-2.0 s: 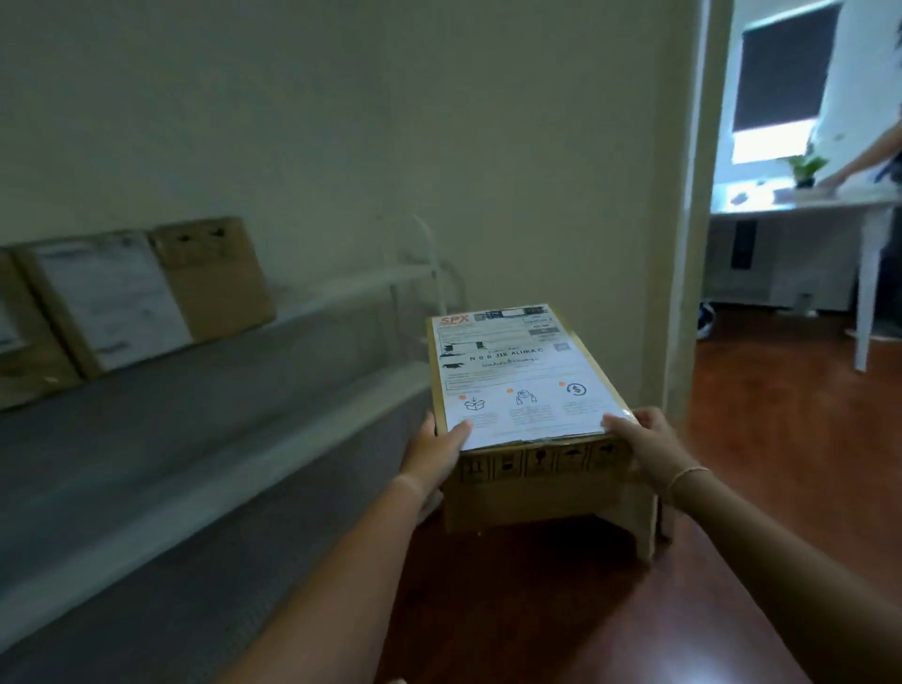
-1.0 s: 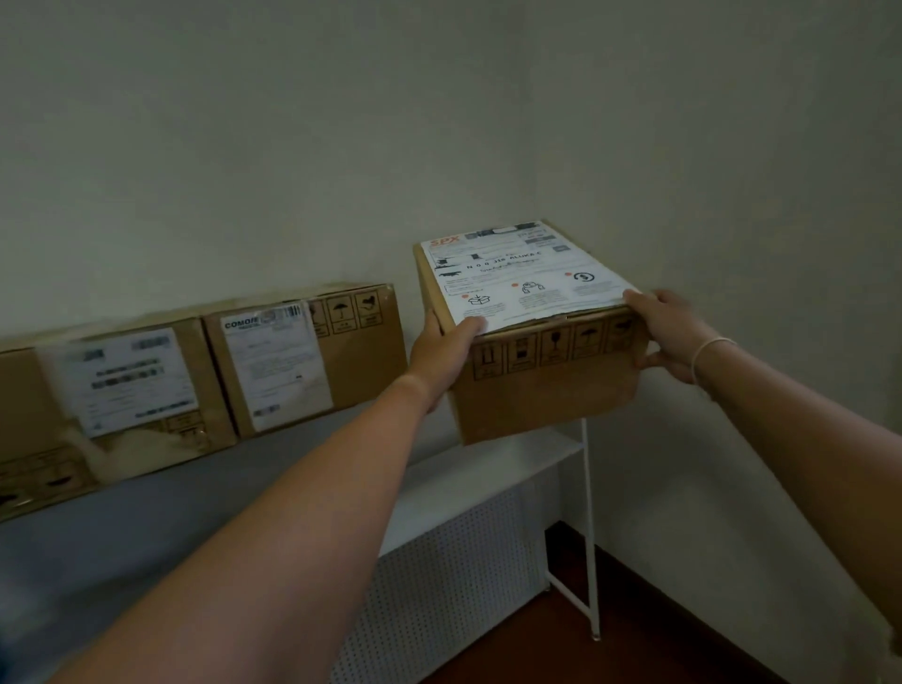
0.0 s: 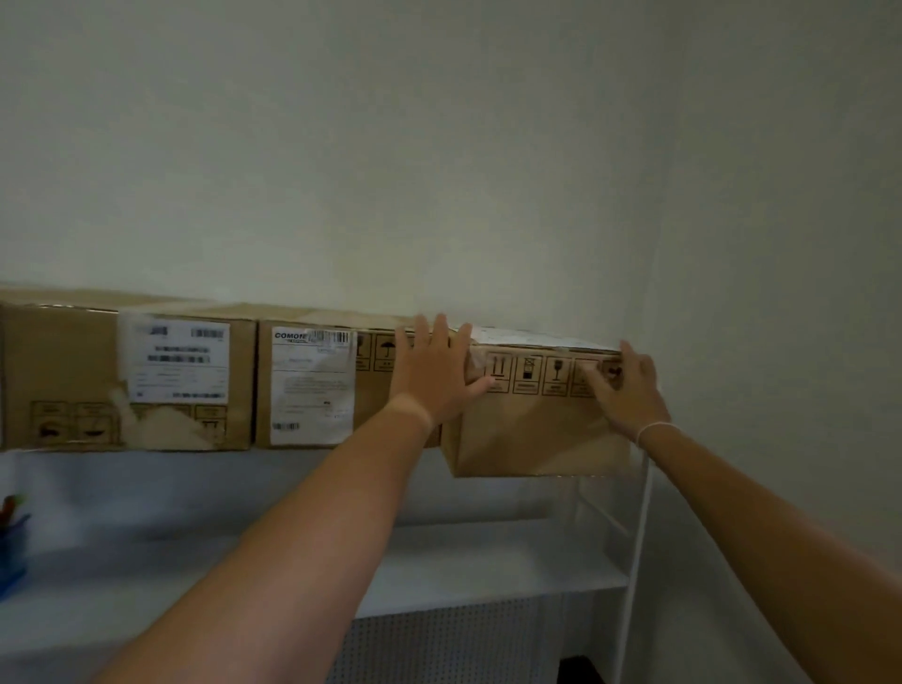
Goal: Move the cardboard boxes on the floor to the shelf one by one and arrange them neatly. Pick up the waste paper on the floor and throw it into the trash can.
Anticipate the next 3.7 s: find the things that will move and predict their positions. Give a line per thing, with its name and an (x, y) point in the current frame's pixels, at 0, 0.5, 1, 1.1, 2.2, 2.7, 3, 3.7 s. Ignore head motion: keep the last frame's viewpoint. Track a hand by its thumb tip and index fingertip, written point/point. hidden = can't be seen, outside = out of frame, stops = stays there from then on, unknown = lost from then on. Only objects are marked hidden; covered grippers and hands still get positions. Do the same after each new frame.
cardboard box with white SPX label: (538, 406) (530, 389) (531, 394) (529, 393) (509, 409) hidden hidden hidden
left hand: (495, 375)/(469, 320) (471, 369)/(445, 335) (469, 370)/(443, 337) (464, 369)/(445, 332) (302, 575)/(302, 501) outside outside outside
right hand: (582, 362)/(617, 346) (544, 370)/(577, 334) (541, 371)/(571, 335) (541, 369)/(574, 332) (407, 570)/(442, 509) outside outside outside

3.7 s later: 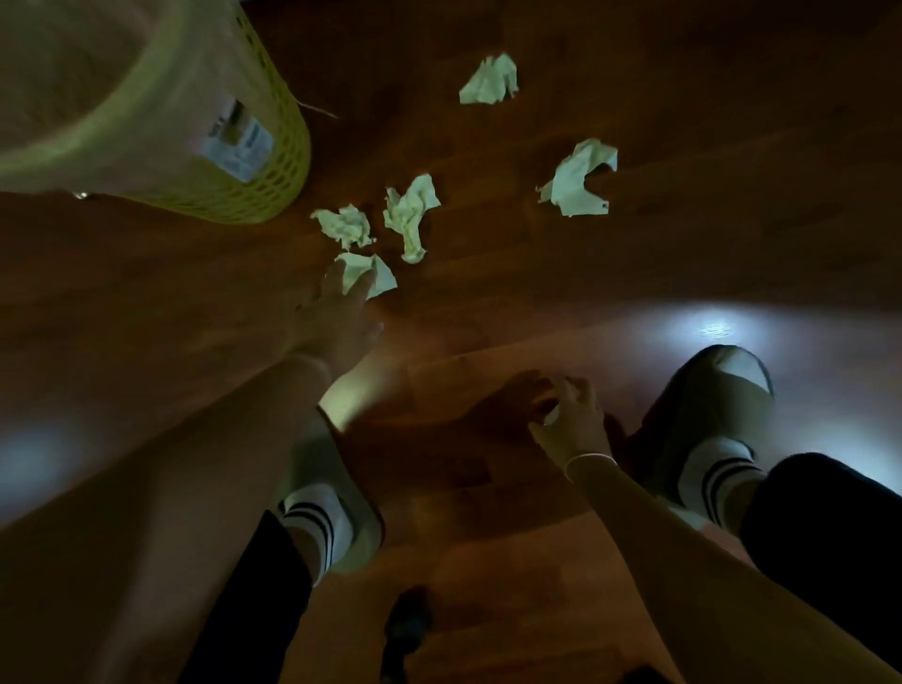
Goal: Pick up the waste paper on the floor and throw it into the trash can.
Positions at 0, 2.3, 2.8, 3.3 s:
long twisted paper scrap: (410, 216) (410, 216) (389, 177) (348, 101)
curved crumpled paper scrap: (578, 179) (578, 179) (552, 115) outside
left hand: (381, 318)/(367, 260) (413, 175)/(393, 148) unknown
right hand: (536, 425)/(547, 371) (533, 173)/(558, 111) unknown

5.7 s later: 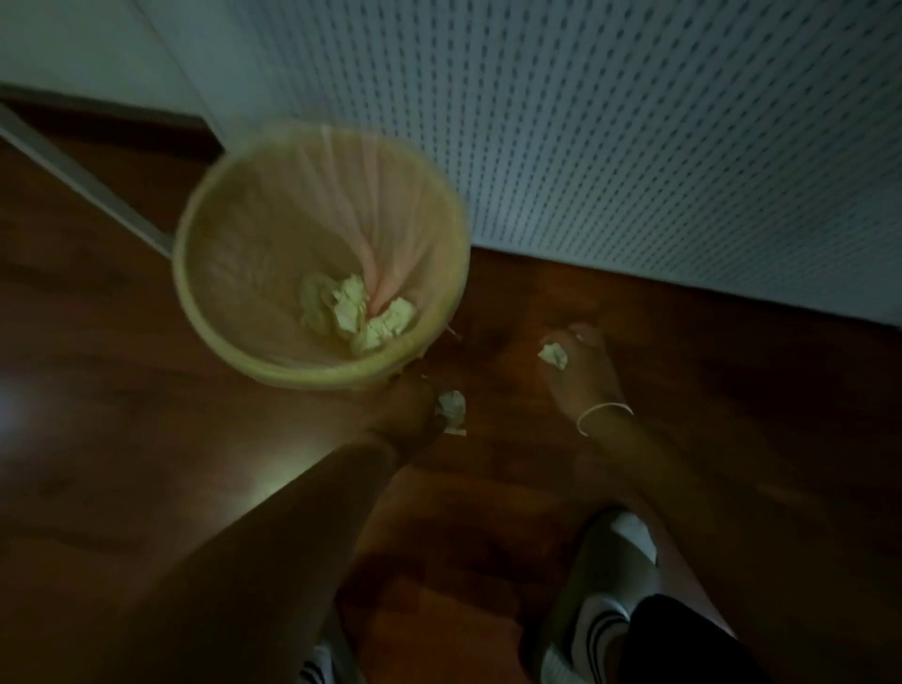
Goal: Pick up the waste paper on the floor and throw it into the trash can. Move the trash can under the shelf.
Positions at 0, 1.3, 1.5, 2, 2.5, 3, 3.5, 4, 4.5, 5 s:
yellow trash can with pink liner: (323, 261) (323, 261) (323, 261) (323, 261) (323, 261) (323, 261) (323, 261) (323, 261) (323, 261) (307, 224)

